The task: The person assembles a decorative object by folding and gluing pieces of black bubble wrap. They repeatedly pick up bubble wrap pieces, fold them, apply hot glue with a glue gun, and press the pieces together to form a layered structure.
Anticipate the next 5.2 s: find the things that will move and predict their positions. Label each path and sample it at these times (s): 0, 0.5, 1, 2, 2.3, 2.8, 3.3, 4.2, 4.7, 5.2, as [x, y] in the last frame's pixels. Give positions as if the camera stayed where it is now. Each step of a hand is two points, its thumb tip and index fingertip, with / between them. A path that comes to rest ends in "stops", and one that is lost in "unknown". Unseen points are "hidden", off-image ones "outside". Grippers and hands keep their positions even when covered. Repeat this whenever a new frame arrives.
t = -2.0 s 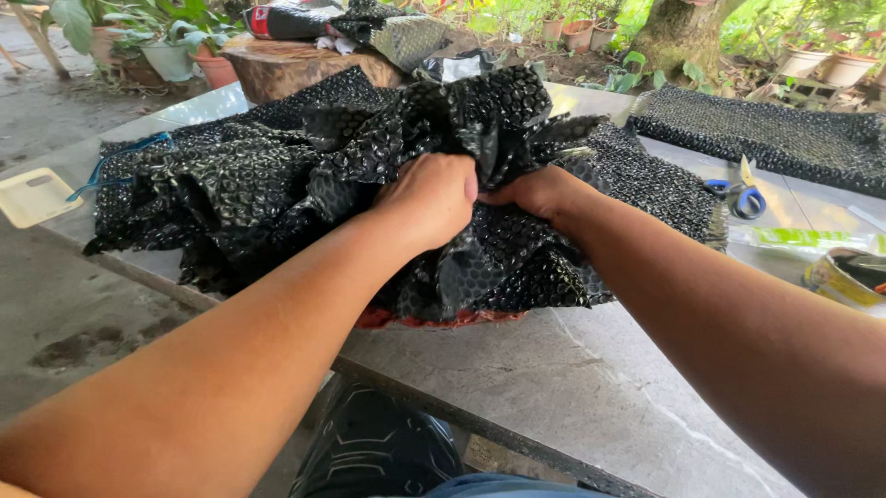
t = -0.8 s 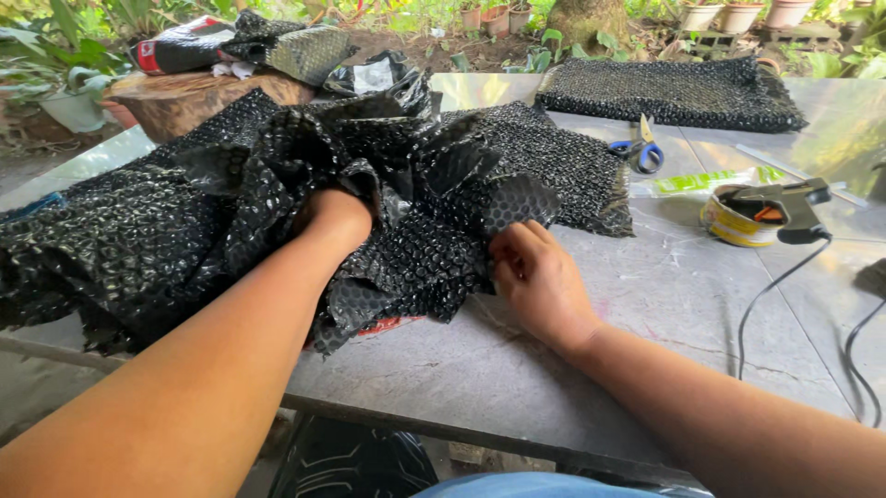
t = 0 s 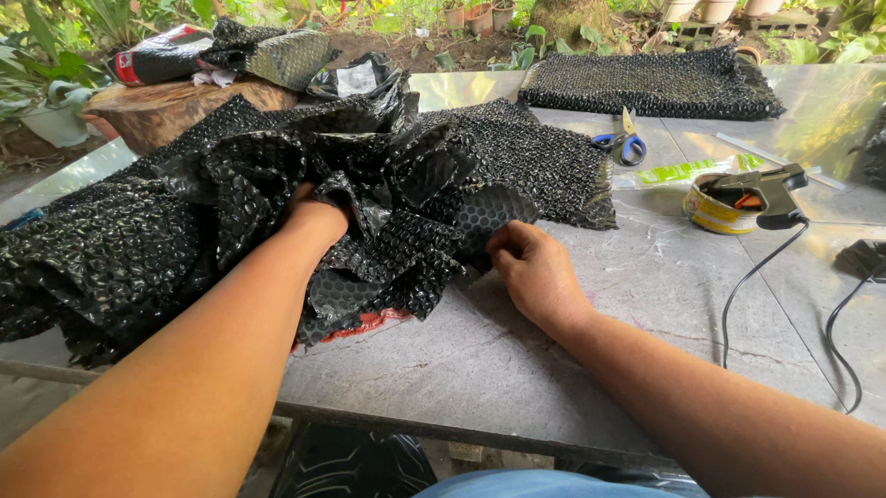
layered black bubble wrap structure: [291, 221] [296, 216] [304, 205] [294, 201] [289, 205] [284, 207] [282, 209] [283, 210] [291, 212] [286, 217]
right hand: [500, 254]/[494, 247] [497, 255]/[492, 248] [492, 246]/[500, 244] [479, 232]/[500, 276] [475, 238]/[499, 276] [473, 238]/[496, 273] [473, 240]/[496, 275] [471, 242]/[493, 274] [471, 248]/[493, 273] [696, 186]/[710, 202]

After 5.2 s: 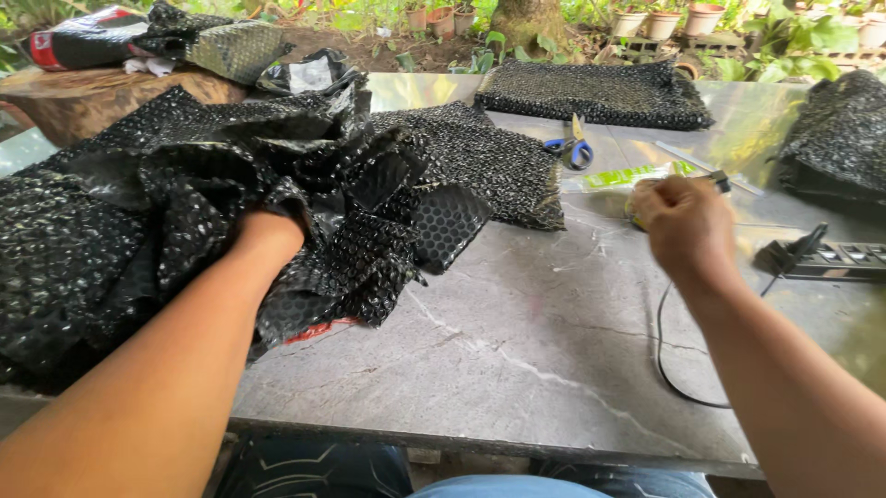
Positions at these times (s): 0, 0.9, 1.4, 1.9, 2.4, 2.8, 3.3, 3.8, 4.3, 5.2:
black hot glue gun: [699, 187] [733, 162] [589, 165] [563, 179] [597, 178] [631, 179] [623, 203] [596, 224] [584, 230] [595, 238]
folded black bubble wrap piece: hidden [365, 261] [359, 280] [359, 283] [351, 275] [337, 255] [464, 357] [465, 387] [509, 393] [514, 396]
right hand: [637, 194]/[649, 209] [749, 164]/[736, 168] [635, 137]/[578, 165] [601, 151]/[558, 194] [638, 155]/[593, 175] [675, 160]/[635, 170] [655, 188]/[622, 206] [628, 206]/[607, 225] [602, 200]/[581, 231] [593, 205]/[592, 240]

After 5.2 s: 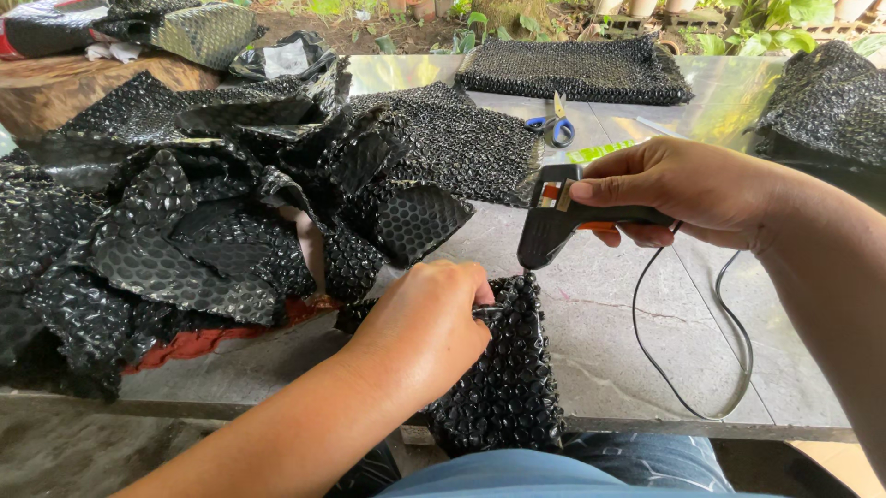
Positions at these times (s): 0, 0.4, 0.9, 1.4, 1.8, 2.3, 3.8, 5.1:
black hot glue gun: [570, 216] [588, 199] [677, 169] [683, 177] stops
folded black bubble wrap piece: [496, 371] [491, 373] [483, 338] [480, 316] [428, 326] [367, 366] [404, 131] [410, 155]
layered black bubble wrap structure: [221, 221] [221, 221] [221, 221] [221, 221] [190, 202] [219, 217] [207, 225] [212, 219]
left hand: [470, 325]/[476, 301] [458, 320]/[468, 298] [459, 293]/[446, 267] [444, 273]/[441, 264] [324, 215]/[310, 243] [336, 156]/[347, 161] [309, 113]/[329, 126] [296, 141]/[326, 149]
right hand: [568, 183]/[568, 218] [605, 165]/[587, 198] [701, 151]/[693, 166] [548, 177]/[534, 205] [444, 238]/[443, 252] [365, 278]/[363, 280] [308, 188]/[318, 180] [339, 216]/[303, 190]

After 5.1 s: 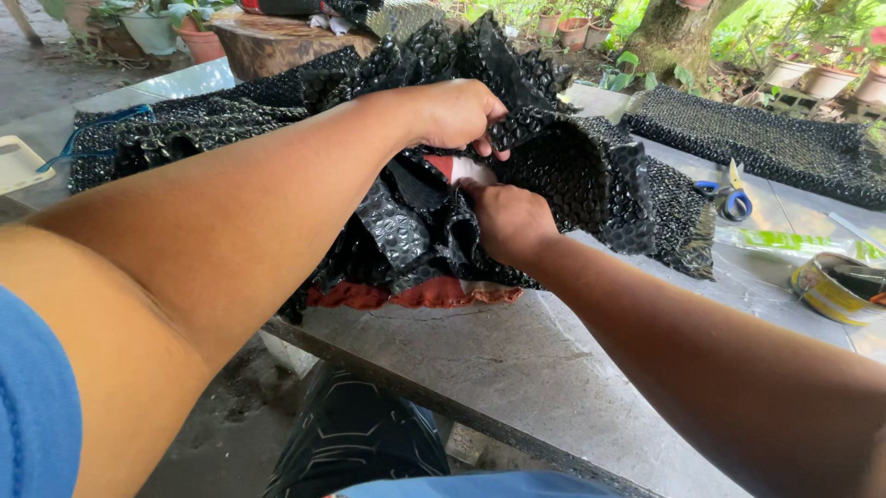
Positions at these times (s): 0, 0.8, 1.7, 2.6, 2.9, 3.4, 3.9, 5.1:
black hot glue gun: [865, 281] [865, 281] [865, 281] [865, 281] [865, 281] outside outside [822, 248]
folded black bubble wrap piece: [581, 180] [555, 173] [609, 222] [728, 336] [730, 339] [750, 348] [720, 347] [707, 341]
layered black bubble wrap structure: [395, 194] [407, 199] [405, 204] [452, 193] stops
left hand: [477, 139]/[502, 153] [481, 138]/[516, 137] [516, 158]/[513, 156] [737, 280]/[719, 287] [751, 293]/[725, 293] [763, 278]/[747, 291] [738, 284]/[720, 291] [722, 277]/[712, 282]
right hand: [490, 220]/[463, 186] [533, 161]/[559, 113] [625, 186]/[631, 172] [793, 243]/[764, 254] [822, 236]/[785, 257] outside outside outside/[872, 267]

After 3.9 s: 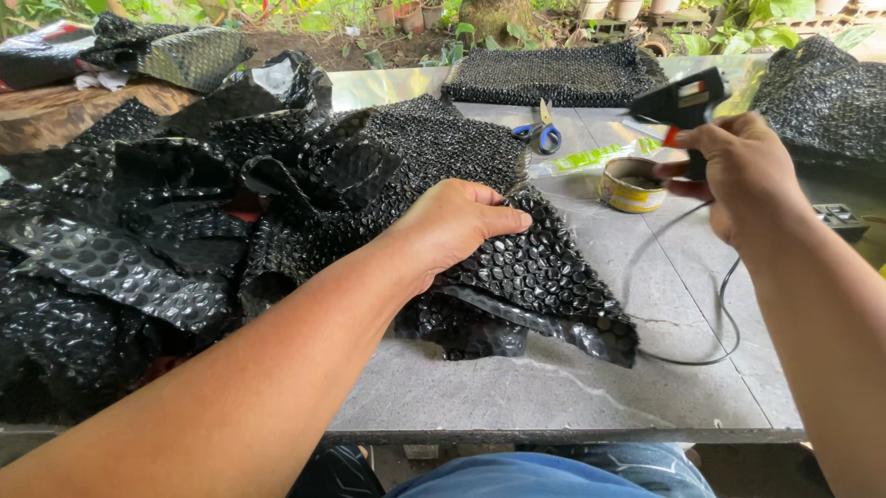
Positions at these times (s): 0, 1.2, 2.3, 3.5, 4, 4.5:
black hot glue gun: [688, 113] [605, 165] [676, 176] [576, 155] [575, 155] [685, 141]
folded black bubble wrap piece: [533, 279] [522, 278] [526, 276] [496, 272] stops
left hand: [525, 222]/[521, 231] [513, 220]/[513, 226] [507, 216]/[503, 211] [487, 213]/[479, 206] [486, 214]/[488, 214] [487, 211]/[481, 202]
right hand: [693, 135]/[701, 130] [628, 153]/[611, 175] [680, 167]/[679, 186] [595, 143]/[578, 173] [592, 143]/[576, 171] [684, 131]/[678, 153]

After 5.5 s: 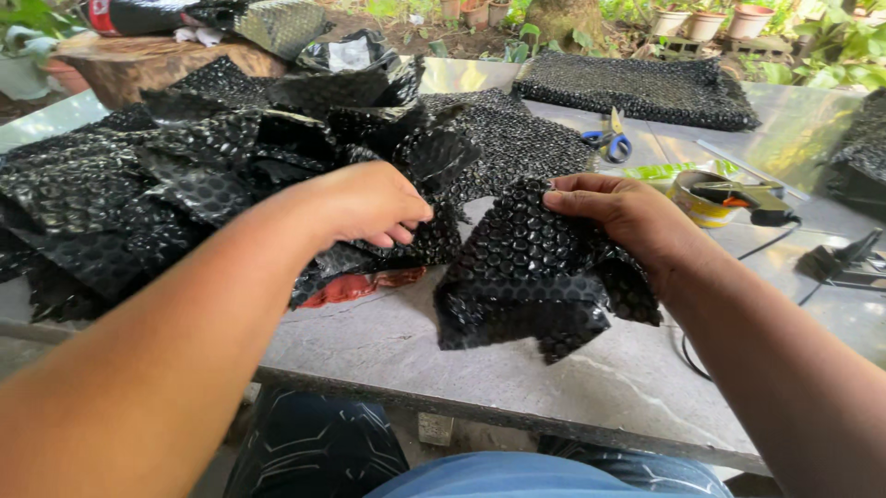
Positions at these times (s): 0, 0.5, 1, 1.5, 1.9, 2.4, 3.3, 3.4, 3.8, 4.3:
folded black bubble wrap piece: [537, 270] [520, 266] [495, 262] [465, 187] [441, 207] [415, 222] [397, 217] [396, 216] [394, 222] [390, 224]
layered black bubble wrap structure: [277, 180] [306, 197] [296, 203] [303, 194] [291, 195] [295, 198] [289, 195] [290, 197] [295, 203] [294, 194]
left hand: [427, 213]/[426, 222] [366, 114]/[407, 90] [352, 158]/[404, 166] [357, 132]/[403, 113] [355, 124]/[400, 119] [354, 116]/[391, 108] [351, 124]/[383, 117] [351, 125]/[383, 119] [360, 134]/[388, 132] [357, 136]/[383, 136]
right hand: [550, 196]/[541, 197] [493, 192]/[489, 184] [448, 195]/[447, 184] [414, 151]/[416, 138] [392, 163]/[393, 155] [382, 179]/[379, 176] [405, 205]/[365, 177] [416, 218]/[364, 186] [399, 222]/[369, 194] [394, 204]/[378, 178]

